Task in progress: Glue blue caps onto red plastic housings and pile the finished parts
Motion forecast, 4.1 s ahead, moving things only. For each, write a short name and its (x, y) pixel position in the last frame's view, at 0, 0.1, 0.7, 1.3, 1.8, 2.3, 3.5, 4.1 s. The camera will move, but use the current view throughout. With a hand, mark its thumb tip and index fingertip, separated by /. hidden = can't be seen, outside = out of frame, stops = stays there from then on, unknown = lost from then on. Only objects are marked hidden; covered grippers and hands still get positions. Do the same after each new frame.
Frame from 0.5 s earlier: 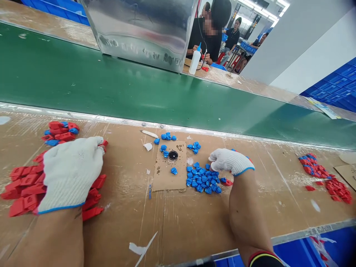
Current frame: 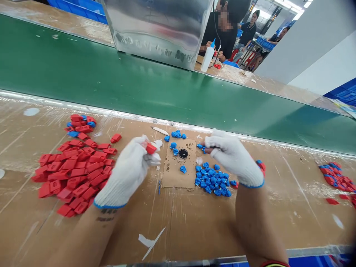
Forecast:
red plastic housing: (151, 149) (157, 152) (153, 147) (151, 147) (153, 146) (153, 147) (163, 161) hidden
blue plastic cap: (202, 148) (193, 150) (186, 152) (185, 153) (187, 150) (186, 151) (173, 160) (231, 155)
left hand: (152, 144)/(147, 144) (159, 145)/(154, 149) (151, 141)/(148, 143) (147, 141)/(144, 142) (151, 142)/(145, 145) (151, 141)/(145, 145) (165, 160)/(162, 157) (170, 157)/(158, 154)
right hand: (213, 150)/(211, 156) (195, 149)/(192, 155) (192, 155)/(190, 153) (193, 156)/(187, 156) (197, 153)/(189, 153) (194, 155)/(186, 153) (175, 162)/(180, 166) (225, 148)/(216, 155)

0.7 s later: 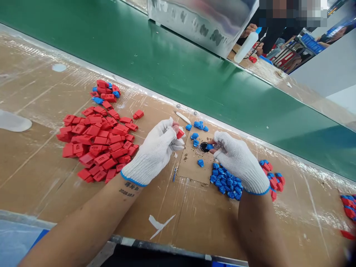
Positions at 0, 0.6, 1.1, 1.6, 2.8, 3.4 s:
red plastic housing: (180, 133) (178, 133) (180, 132) (180, 133) (199, 151) hidden
blue plastic cap: (209, 147) (208, 147) (211, 144) (208, 145) (205, 153) (293, 166)
left hand: (179, 126)/(177, 127) (174, 126)/(172, 125) (178, 127)/(173, 129) (179, 126)/(173, 129) (206, 152)/(193, 146) (208, 150)/(188, 142)
right hand: (216, 151)/(215, 148) (216, 152)/(210, 151) (221, 151)/(213, 148) (217, 151)/(208, 148) (206, 155)/(213, 162) (295, 156)/(265, 161)

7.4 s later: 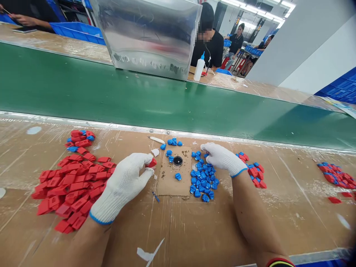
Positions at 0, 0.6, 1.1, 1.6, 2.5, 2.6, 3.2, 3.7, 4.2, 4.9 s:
red plastic housing: (151, 162) (151, 160) (146, 155) (145, 156) (145, 155) (145, 155) (145, 155) (159, 163) (161, 170) (162, 178)
blue plastic cap: hidden (181, 157) (181, 158) (179, 159) (179, 157) (179, 157) (180, 158) (187, 153) (172, 166) (165, 176)
left hand: (148, 167)/(151, 164) (156, 162)/(154, 157) (153, 159)/(149, 154) (151, 160)/(150, 155) (150, 158)/(150, 155) (151, 159)/(150, 155) (148, 157)/(151, 152) (161, 167)/(160, 155) (164, 171)/(167, 168) (167, 181)/(166, 180)
right hand: (211, 158)/(205, 156) (185, 156)/(184, 163) (185, 158)/(185, 165) (184, 159)/(184, 159) (186, 157)/(184, 156) (187, 157)/(183, 156) (188, 158)/(183, 156) (189, 157)/(198, 151) (173, 168)/(181, 169) (166, 178)/(168, 186)

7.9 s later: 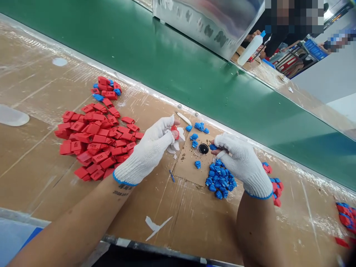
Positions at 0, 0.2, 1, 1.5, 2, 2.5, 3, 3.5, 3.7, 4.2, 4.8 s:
red plastic housing: (175, 134) (175, 129) (176, 133) (176, 132) (175, 132) (176, 132) (183, 141) (196, 152) (199, 157) (195, 158) (209, 178)
blue plastic cap: (213, 147) (209, 148) (207, 148) (209, 147) (207, 147) (209, 147) (221, 146) (229, 151) (229, 156) (209, 159) (219, 176)
left hand: (181, 133)/(178, 125) (183, 136)/(178, 127) (184, 140)/(176, 132) (182, 136)/(176, 132) (182, 136)/(177, 132) (182, 137)/(176, 134) (190, 141)/(184, 139) (204, 157)/(197, 148) (206, 164)/(198, 158) (195, 162)/(197, 158) (206, 171)/(196, 178)
right hand: (217, 150)/(219, 156) (214, 150)/(213, 155) (215, 151)/(212, 153) (213, 147)/(212, 152) (212, 147)/(213, 154) (213, 147)/(214, 154) (223, 146)/(220, 146) (229, 150)/(230, 152) (226, 156)/(228, 158) (207, 159)/(212, 165) (221, 191)/(204, 178)

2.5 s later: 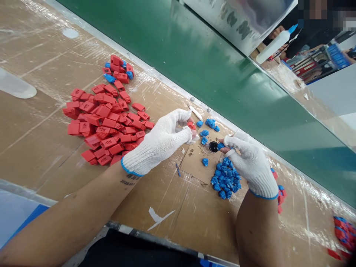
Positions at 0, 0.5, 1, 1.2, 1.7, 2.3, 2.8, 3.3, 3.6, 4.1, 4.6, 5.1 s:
red plastic housing: (191, 126) (200, 136) (213, 149) (216, 156) (210, 155) (237, 181) hidden hidden hidden hidden hidden hidden
blue plastic cap: (220, 146) (236, 146) (248, 153) (251, 159) (227, 159) (248, 181) hidden hidden hidden hidden hidden hidden
red plastic housing: hidden hidden hidden hidden hidden hidden hidden (154, 121) (183, 128) (192, 137) stops
blue plastic cap: hidden hidden hidden hidden hidden hidden hidden hidden hidden hidden (246, 146) (225, 147)
left hand: (197, 132)/(192, 127) (208, 138)/(200, 134) (222, 156)/(212, 146) (224, 164)/(214, 156) (210, 160)/(213, 156) (222, 172)/(209, 177) (146, 122)/(149, 116) (155, 123)/(156, 119) (181, 132)/(182, 124) (191, 140)/(192, 135) (193, 140)/(195, 136) (190, 142)/(199, 134)
right hand: (225, 147)/(224, 154) (238, 147)/(234, 146) (248, 152)/(249, 154) (247, 158)/(248, 160) (225, 158)/(230, 166) (258, 200)/(226, 180) (292, 147)/(280, 146) (280, 172)/(281, 178) (238, 155)/(238, 156) (233, 151)/(228, 149) (248, 148)/(249, 151) (227, 148)/(227, 156)

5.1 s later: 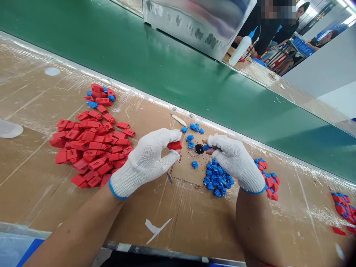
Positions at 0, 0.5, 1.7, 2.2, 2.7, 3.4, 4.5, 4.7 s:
red plastic housing: (175, 145) (176, 145) (179, 146) (188, 154) (191, 161) (192, 162) (194, 170) (195, 174)
blue plastic cap: (207, 148) (202, 149) (207, 148) (222, 153) (210, 160) (204, 160) (196, 157) (198, 163)
left hand: (173, 149)/(180, 140) (175, 150)/(183, 141) (175, 148)/(186, 142) (192, 161)/(191, 157) (196, 169)/(191, 161) (195, 157)/(194, 169) (193, 162)/(198, 181) (196, 169)/(196, 184)
right hand: (210, 148)/(210, 155) (207, 149)/(202, 154) (214, 148)/(206, 151) (220, 155)/(220, 152) (206, 160)/(208, 158) (202, 161)/(199, 160) (227, 144)/(193, 150) (224, 158)/(186, 163)

